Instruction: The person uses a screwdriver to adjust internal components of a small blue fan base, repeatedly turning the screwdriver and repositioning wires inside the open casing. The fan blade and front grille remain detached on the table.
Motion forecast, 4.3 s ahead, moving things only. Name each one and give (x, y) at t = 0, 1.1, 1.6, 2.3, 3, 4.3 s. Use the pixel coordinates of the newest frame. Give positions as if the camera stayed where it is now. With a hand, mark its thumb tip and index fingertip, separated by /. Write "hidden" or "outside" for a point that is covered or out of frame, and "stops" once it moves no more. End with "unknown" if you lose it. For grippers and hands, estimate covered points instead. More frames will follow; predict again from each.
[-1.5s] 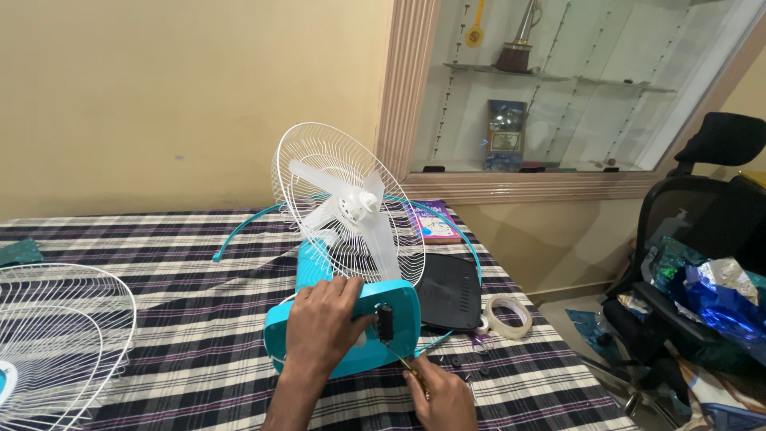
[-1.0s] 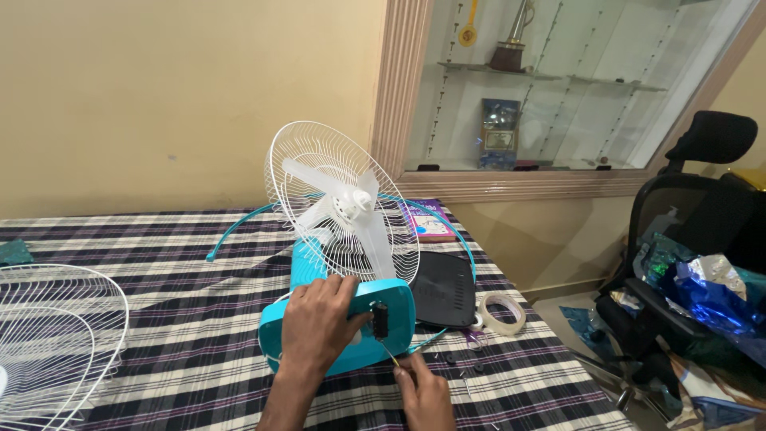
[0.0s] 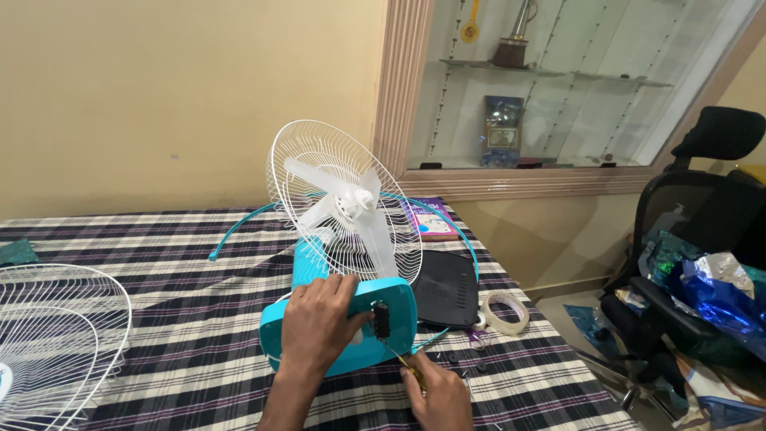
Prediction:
right hand: (406, 372)/(405, 350) (403, 376)/(407, 363) (401, 368)/(397, 366) (410, 370)/(409, 352) (405, 375)/(406, 357) (411, 369)/(409, 351)

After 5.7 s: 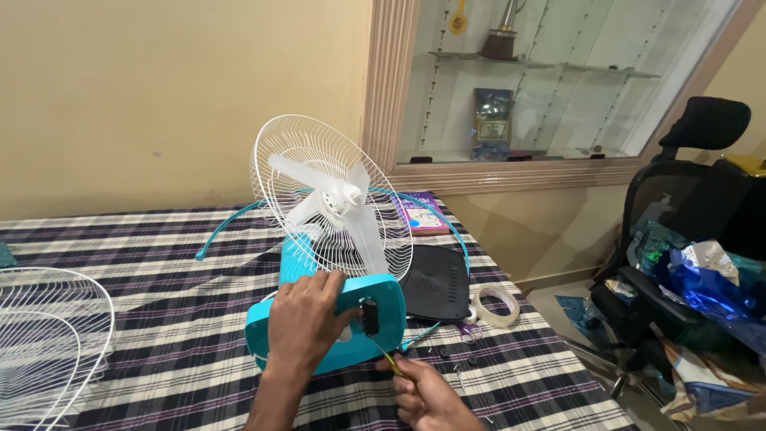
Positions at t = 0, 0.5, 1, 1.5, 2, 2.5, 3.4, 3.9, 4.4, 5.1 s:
right hand: (400, 358)/(385, 368) (395, 365)/(396, 366) (394, 366)/(391, 357) (396, 362)/(376, 365) (399, 362)/(398, 363) (393, 364)/(393, 358) (404, 358)/(388, 369) (394, 371)/(389, 345) (390, 367)/(385, 344) (398, 361)/(383, 359)

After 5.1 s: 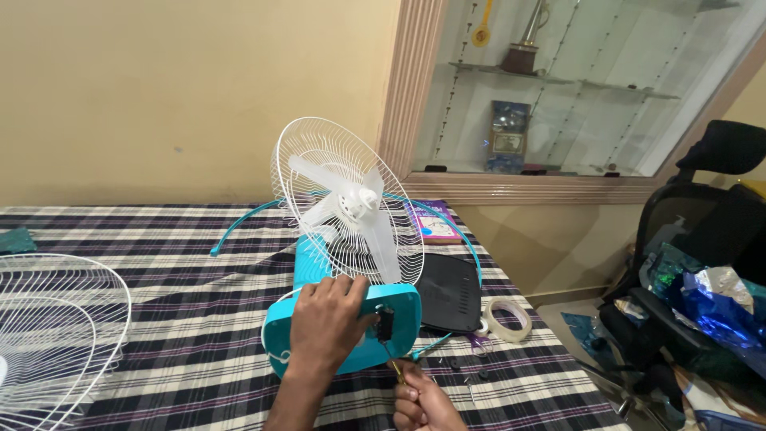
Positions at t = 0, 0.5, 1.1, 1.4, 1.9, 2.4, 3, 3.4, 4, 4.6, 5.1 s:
yellow-handled screwdriver: (400, 375) (409, 377) (411, 371) (407, 369) (405, 366) (403, 363) (397, 370) (402, 373) (400, 363) (400, 370) (414, 361)
right hand: (410, 368)/(394, 365) (414, 367)/(403, 378) (409, 380)/(403, 350) (407, 379)/(403, 353) (406, 377)/(402, 352) (403, 376)/(399, 350) (405, 372)/(389, 357) (410, 368)/(390, 367) (401, 383)/(400, 353) (406, 374)/(389, 370) (420, 361)/(406, 374)

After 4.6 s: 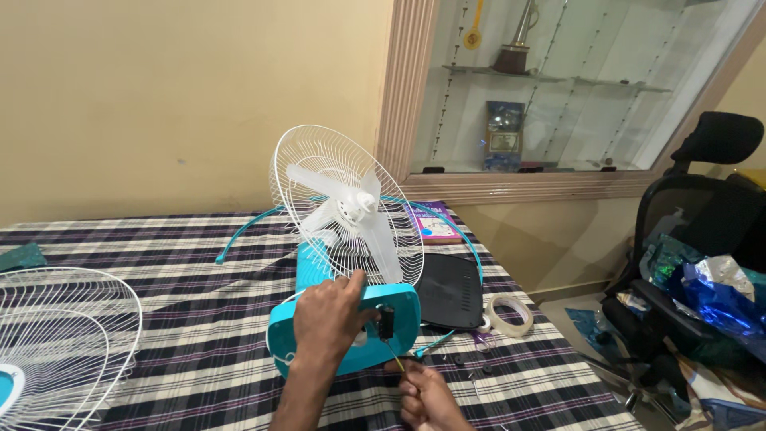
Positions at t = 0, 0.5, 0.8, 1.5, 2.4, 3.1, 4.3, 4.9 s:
yellow-handled screwdriver: (402, 368) (415, 358) (409, 365) (405, 362) (398, 363) (401, 362) (398, 364) (407, 365)
left hand: (374, 318)/(357, 289) (373, 317)/(355, 290) (373, 317)/(354, 288) (372, 317)/(354, 290) (370, 312)/(353, 291) (352, 292)/(349, 288) (353, 300)/(352, 284) (365, 301)/(355, 287)
right hand: (408, 371)/(391, 368) (421, 357)/(407, 370) (410, 371)/(406, 358) (410, 370)/(399, 348) (403, 363)/(391, 363) (406, 364)/(400, 355) (406, 362)/(391, 372) (409, 362)/(400, 372)

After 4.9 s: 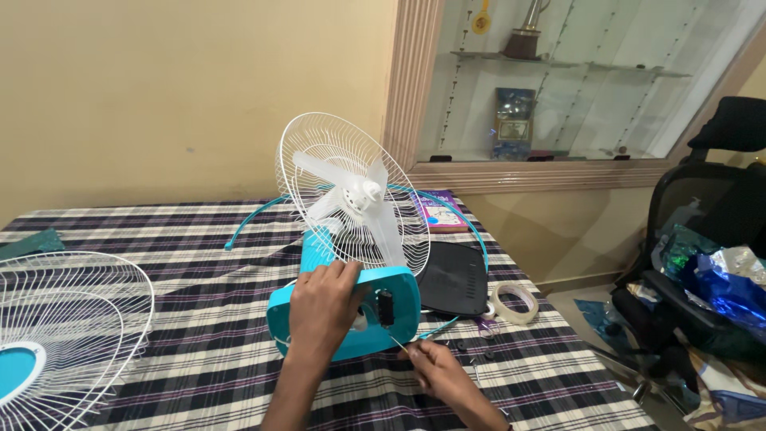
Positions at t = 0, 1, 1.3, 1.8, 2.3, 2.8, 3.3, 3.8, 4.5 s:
yellow-handled screwdriver: (407, 351) (433, 342) (407, 344) (372, 366) (369, 362) (375, 361) (368, 362) (365, 364) (367, 368)
left hand: (365, 287)/(355, 273) (414, 329)/(413, 325) (368, 343)/(358, 338) (329, 352)/(329, 338) (330, 327)/(349, 331) (331, 330)/(339, 329) stops
right hand: (409, 348)/(400, 358) (438, 348)/(433, 338) (413, 357)/(407, 345) (375, 380)/(369, 366) (373, 369)/(374, 367) (378, 366)/(381, 357) (372, 368)/(375, 359) (369, 368)/(371, 361) (377, 356)/(361, 370)

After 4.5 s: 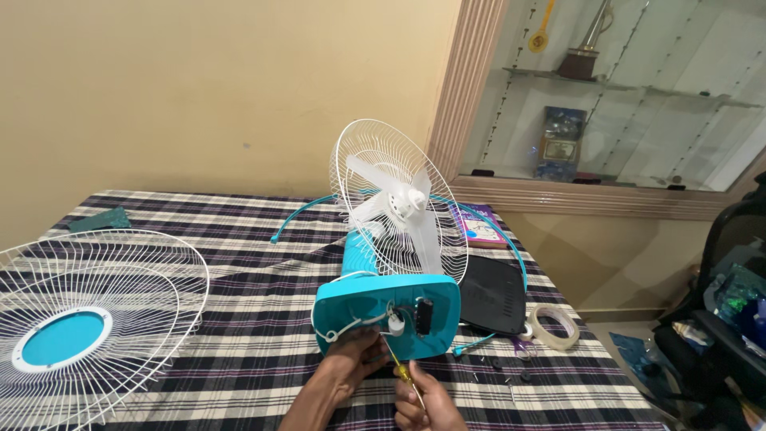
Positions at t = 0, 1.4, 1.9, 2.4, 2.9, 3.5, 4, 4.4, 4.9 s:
right hand: (414, 362)/(398, 373) (405, 362)/(391, 365) (400, 378)/(404, 368) (400, 373)/(400, 354) (396, 377)/(397, 355) (399, 364)/(380, 361) (408, 378)/(409, 351) (398, 373)/(394, 341) (394, 371)/(394, 357)

